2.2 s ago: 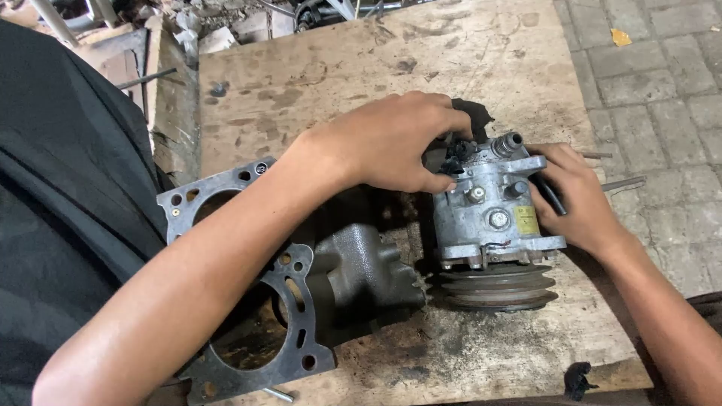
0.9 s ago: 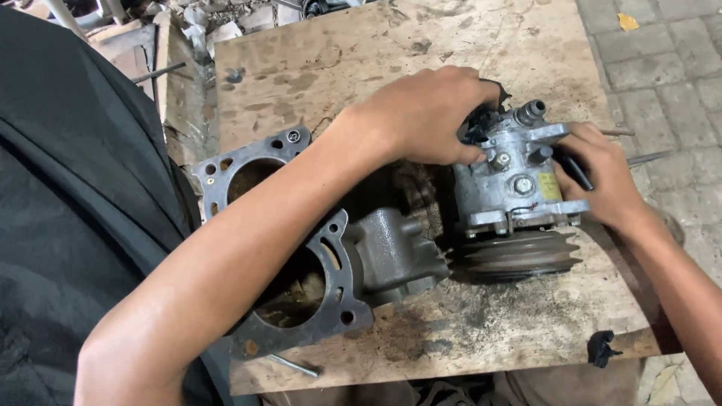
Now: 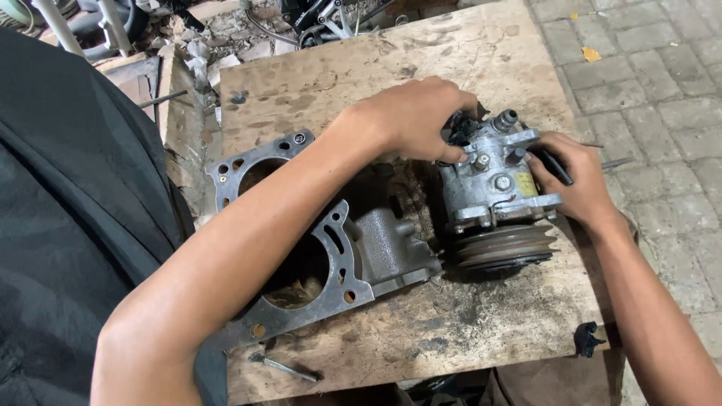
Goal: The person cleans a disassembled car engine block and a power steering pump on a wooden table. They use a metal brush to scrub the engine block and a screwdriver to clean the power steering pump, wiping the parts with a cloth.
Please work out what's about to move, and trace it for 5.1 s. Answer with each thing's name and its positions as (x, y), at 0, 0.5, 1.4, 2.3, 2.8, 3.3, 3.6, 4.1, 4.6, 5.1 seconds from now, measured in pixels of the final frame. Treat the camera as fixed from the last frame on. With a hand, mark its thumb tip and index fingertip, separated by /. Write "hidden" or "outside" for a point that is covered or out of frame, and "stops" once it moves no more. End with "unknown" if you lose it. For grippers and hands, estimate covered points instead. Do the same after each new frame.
thin gray-handled cleaning tool: (609, 165) (627, 55) (565, 121) (565, 141) (555, 107) (551, 113) (549, 120) (550, 126) (556, 129) (567, 137)
left hand: (467, 162)/(474, 112) (443, 175)/(473, 110) (428, 167)/(465, 115) (453, 126)/(457, 128) (439, 146)/(466, 112) (456, 145)/(481, 110) (452, 141)/(476, 115) (447, 151)/(474, 111) (444, 156)/(475, 108) (442, 155)/(471, 113)
right hand: (528, 157)/(525, 147) (591, 45)/(560, 54) (535, 119)/(516, 127) (542, 130)/(519, 146) (546, 94)/(520, 117) (542, 95)/(513, 115) (531, 113)/(521, 112) (522, 128)/(521, 126) (521, 133)/(520, 130) (526, 134)/(526, 130)

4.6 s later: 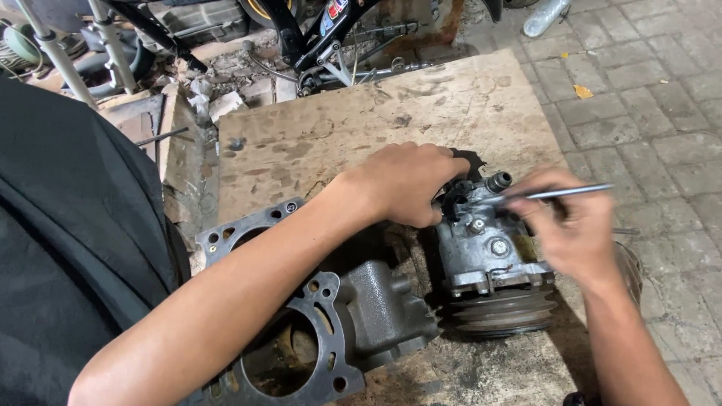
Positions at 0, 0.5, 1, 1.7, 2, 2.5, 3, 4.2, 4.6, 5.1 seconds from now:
silver pump with pulley: (491, 255) (490, 254) (490, 253) (487, 253) (481, 255) (484, 253) (490, 243) (501, 272) (506, 279) (558, 313)
thin gray-handled cleaning tool: (547, 194) (557, 200) (559, 205) (550, 190) (585, 184) (629, 158) (577, 171) (521, 190) (542, 199) (662, 304)
left hand: (436, 218)/(467, 170) (434, 218)/(463, 176) (431, 218)/(462, 175) (425, 221)/(457, 180) (422, 224)/(479, 168) (419, 216)/(487, 182) (417, 223)/(466, 178) (391, 233)/(421, 169) (392, 232)/(421, 162) (411, 228)/(413, 178)
right hand: (512, 199)/(511, 197) (518, 199)/(517, 195) (520, 207)/(519, 201) (524, 193)/(527, 195) (565, 177)/(566, 181) (626, 139)/(638, 149) (580, 155)/(563, 164) (492, 181)/(474, 187) (522, 194)/(501, 183) (649, 286)/(636, 255)

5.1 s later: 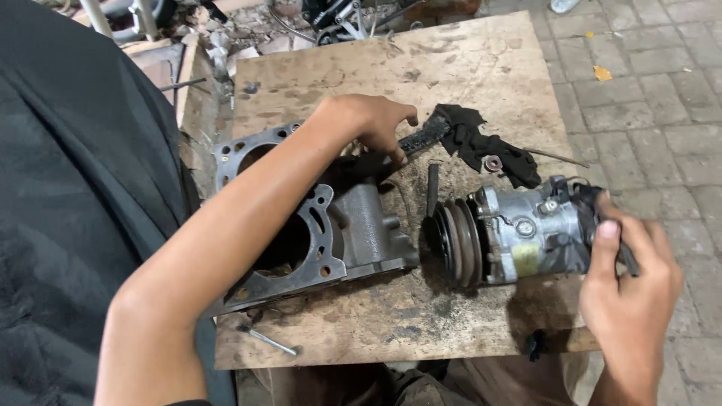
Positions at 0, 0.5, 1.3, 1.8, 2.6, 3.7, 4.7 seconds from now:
silver pump with pulley: (521, 235) (522, 248) (532, 248) (534, 260) (486, 261) (473, 260) (473, 260)
thin gray-handled cleaning tool: (618, 239) (663, 249) (593, 205) (601, 241) (566, 254) (598, 175) (524, 185)
left hand: (404, 165)/(413, 123) (442, 171)/(469, 100) (561, 264)/(488, 206) (528, 213)/(496, 165) (514, 292)/(495, 267) (414, 350)/(423, 331) (432, 156)/(437, 161)
right hand: (609, 222)/(604, 198) (655, 227)/(629, 224) (602, 197)/(569, 200) (625, 252)/(587, 241) (579, 292)/(552, 273) (620, 184)/(593, 215) (505, 184)/(489, 191)

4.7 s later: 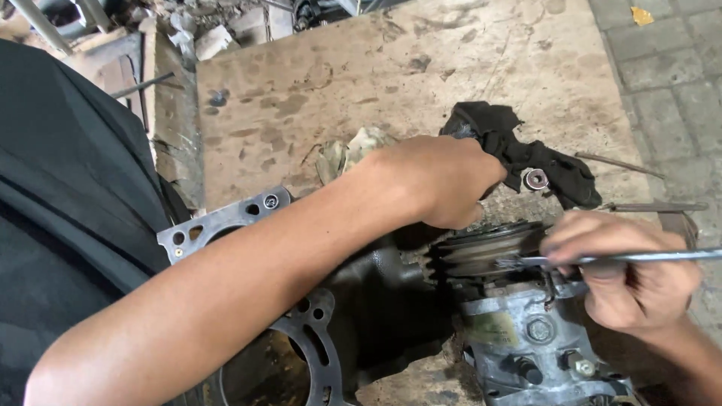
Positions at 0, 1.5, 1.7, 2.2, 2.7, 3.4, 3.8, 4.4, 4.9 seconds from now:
silver pump with pulley: (528, 327) (519, 331) (522, 322) (521, 329) (526, 325) (528, 327) (522, 333) (501, 320) (496, 336)
thin gray-handled cleaning tool: (615, 258) (623, 362) (617, 376) (625, 386) (627, 388) (631, 394) (625, 402) (579, 396) (671, 331)
two-cylinder engine block: (302, 310) (302, 310) (302, 310) (301, 300) (299, 300) (277, 295) (280, 293) (278, 293) (281, 286)
left hand: (468, 202)/(473, 201) (445, 190)/(438, 175) (391, 262)/(387, 238) outside outside outside/(236, 400) outside/(237, 399) outside/(240, 395) outside/(243, 403)
right hand: (588, 259)/(554, 253) (611, 373)/(550, 342) (595, 403)/(561, 365) (622, 397)/(556, 360) (620, 384)/(551, 361) (631, 398)/(559, 371) outside/(567, 359) outside/(541, 360) (667, 315)/(583, 306)

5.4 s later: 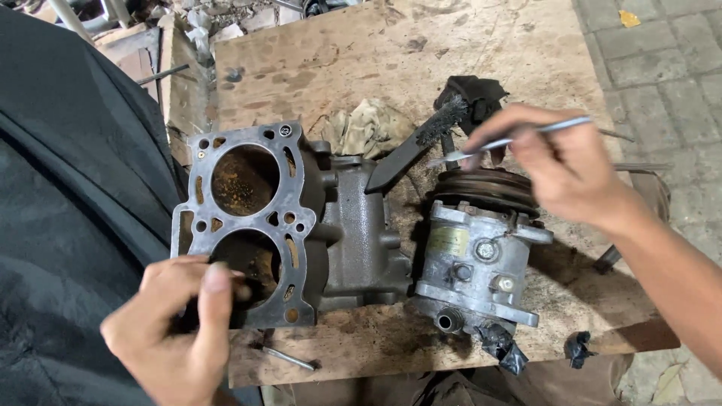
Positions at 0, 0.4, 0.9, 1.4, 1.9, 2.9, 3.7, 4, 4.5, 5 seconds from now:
thin gray-handled cleaning tool: (513, 139) (443, 140) (398, 197) (389, 213) (374, 230) (379, 192) (390, 178) (391, 182) (376, 168) (387, 159)
two-cylinder engine block: (288, 226) (291, 241) stops
left hand: (218, 266)/(243, 286) (409, 113)/(376, 128) (413, 147)/(384, 141) (412, 158)/(377, 153) (407, 155)/(378, 150) (381, 141)/(360, 128) (372, 141)/(351, 130) (367, 138)/(337, 135) (356, 124)/(364, 107) (366, 128)/(370, 113)
right hand: (505, 133)/(468, 143) (428, 137)/(412, 163) (375, 217)/(367, 220) (381, 234)/(383, 222) (398, 236)/(376, 211) (385, 201)/(371, 184) (388, 187)/(369, 179) (394, 196)/(366, 186) (395, 173)/(359, 165) (390, 163)/(374, 128)

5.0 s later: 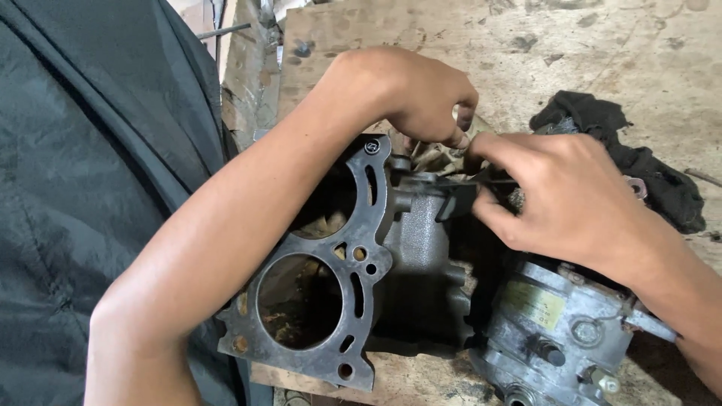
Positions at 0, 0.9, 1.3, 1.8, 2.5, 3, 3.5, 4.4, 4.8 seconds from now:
thin gray-handled cleaning tool: (479, 183) (470, 186) (498, 181) (461, 188) (484, 189) (486, 193) stops
wire brush: (519, 164) (519, 164) (481, 180) (492, 187) stops
left hand: (464, 142)/(466, 121) (471, 152)/(462, 122) (470, 142)/(456, 124) (470, 136)/(453, 124) (471, 136)/(453, 116) (477, 141)/(457, 122) (479, 146)/(459, 118) (483, 150)/(462, 131) (481, 154)/(461, 135)
right hand: (483, 190)/(471, 142) (470, 196)/(454, 184) (482, 193)/(477, 188) (491, 189)/(463, 155) (502, 190)/(492, 185) (499, 200)/(504, 203) (508, 199)/(498, 192) (542, 202)/(498, 198) (542, 198)/(485, 190)

